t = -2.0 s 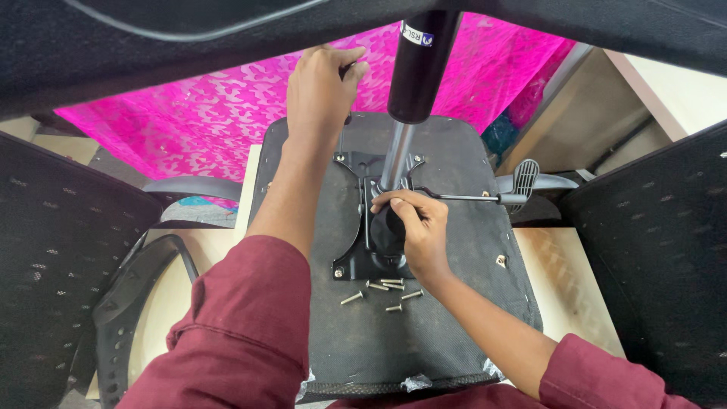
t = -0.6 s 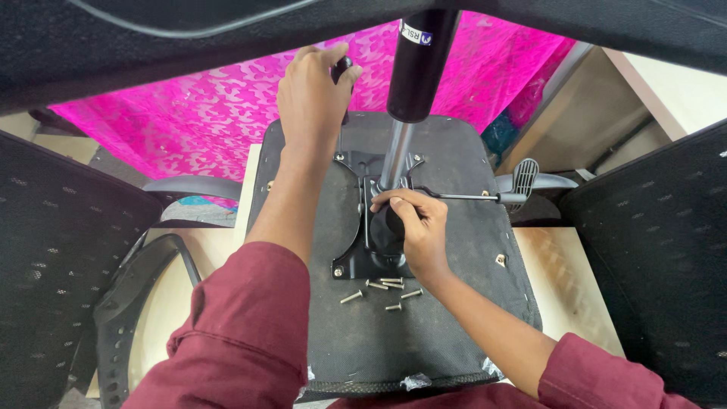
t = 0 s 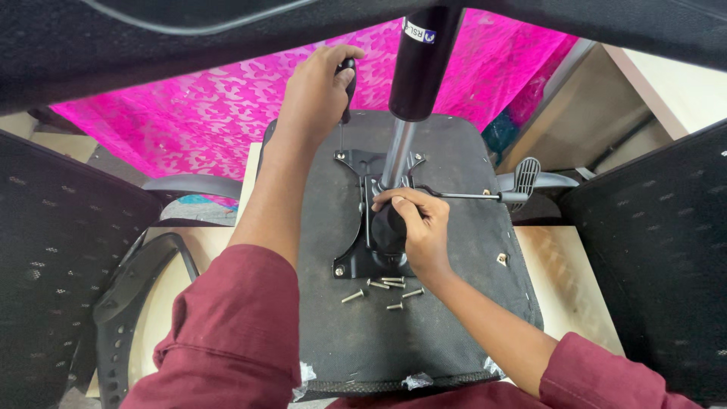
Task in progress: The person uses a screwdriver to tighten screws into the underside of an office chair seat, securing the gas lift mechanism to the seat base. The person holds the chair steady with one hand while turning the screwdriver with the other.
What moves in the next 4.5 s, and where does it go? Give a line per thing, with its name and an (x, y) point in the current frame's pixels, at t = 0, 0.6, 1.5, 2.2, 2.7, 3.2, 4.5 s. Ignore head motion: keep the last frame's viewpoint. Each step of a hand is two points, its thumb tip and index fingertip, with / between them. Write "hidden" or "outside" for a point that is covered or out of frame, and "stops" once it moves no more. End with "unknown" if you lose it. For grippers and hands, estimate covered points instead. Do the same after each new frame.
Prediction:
black-handled screwdriver: (346, 97) (345, 92) (371, 139) (474, 175) (536, 205) (496, 218) (600, 225)
silver screw: (395, 306) (395, 306) (395, 306) (395, 306) (396, 309) hidden (532, 329)
left hand: (349, 72)/(356, 51) (350, 69)/(358, 44) (380, 158)/(395, 134) (429, 219)/(407, 195) (403, 313)/(395, 294) (401, 306)/(395, 301) (542, 335)/(541, 322)
right hand: (398, 200)/(378, 202) (398, 200)/(378, 202) (377, 209)/(390, 163) (472, 182)/(504, 139) (537, 192)/(560, 169) (493, 213)/(521, 180) (619, 203)/(640, 191)

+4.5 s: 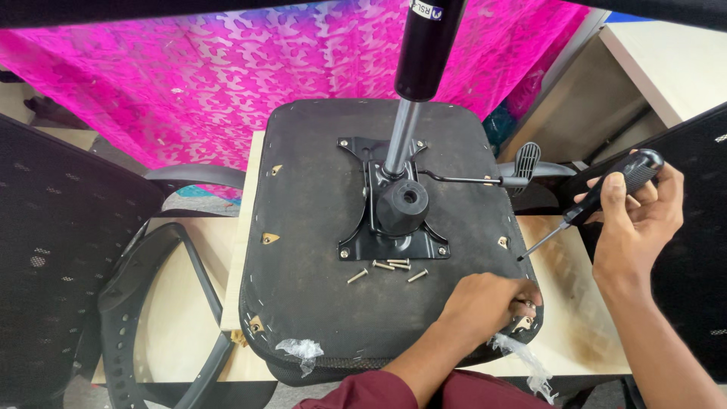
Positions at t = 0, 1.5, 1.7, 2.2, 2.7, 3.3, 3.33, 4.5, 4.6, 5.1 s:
black-handled screwdriver: (593, 201) (628, 281) (616, 281) (616, 280) (621, 284) (621, 283) (622, 283) (620, 281) (615, 278) (608, 279)
silver screw: (528, 304) (536, 319) stops
left hand: (538, 310)/(536, 298) (538, 326)/(536, 316) (537, 326)/(534, 316) (535, 327)/(535, 314) (534, 328)/(535, 316) (533, 325)/(534, 314) (533, 325)/(534, 315) (541, 327)/(539, 314) (541, 326)/(540, 314) (538, 326)/(542, 319)
right hand: (611, 178)/(631, 166) (645, 261)/(683, 244) (630, 261)/(669, 245) (628, 260)/(670, 244) (642, 268)/(684, 246) (638, 265)/(685, 245) (636, 265)/(685, 244) (662, 262)/(683, 236) (653, 258)/(680, 238) (639, 257)/(659, 235)

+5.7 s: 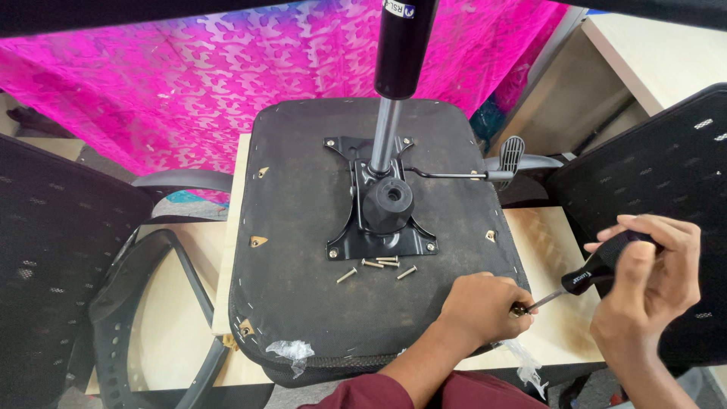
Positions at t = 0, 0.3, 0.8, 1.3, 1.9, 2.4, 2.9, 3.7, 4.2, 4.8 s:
black-handled screwdriver: (591, 273) (590, 274) (588, 272) (590, 271) (590, 268) (587, 265) (586, 260) stops
left hand: (529, 320)/(532, 313) (529, 320)/(531, 313) (529, 319)/(530, 312) (577, 305)/(558, 251) (599, 294)/(577, 259) (590, 290)/(573, 262) (593, 291)/(573, 262) (588, 286)/(565, 264) (588, 288)/(569, 256) (587, 289)/(570, 265)
right hand: (644, 236)/(628, 217) (630, 227)/(623, 212) (632, 230)/(620, 214) (623, 228)/(622, 212) (625, 229)/(629, 217) (628, 224)/(619, 214) (632, 227)/(623, 206) (624, 226)/(616, 208) (612, 224)/(613, 213) (631, 221)/(610, 206)

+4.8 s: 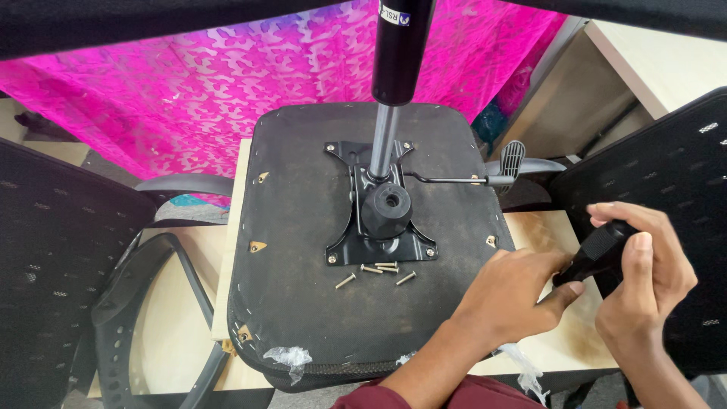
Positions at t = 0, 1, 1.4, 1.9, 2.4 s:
right hand: (630, 226)/(609, 211) (597, 224)/(597, 213) (608, 227)/(599, 210) (614, 228)/(600, 213) (599, 229)/(597, 210)

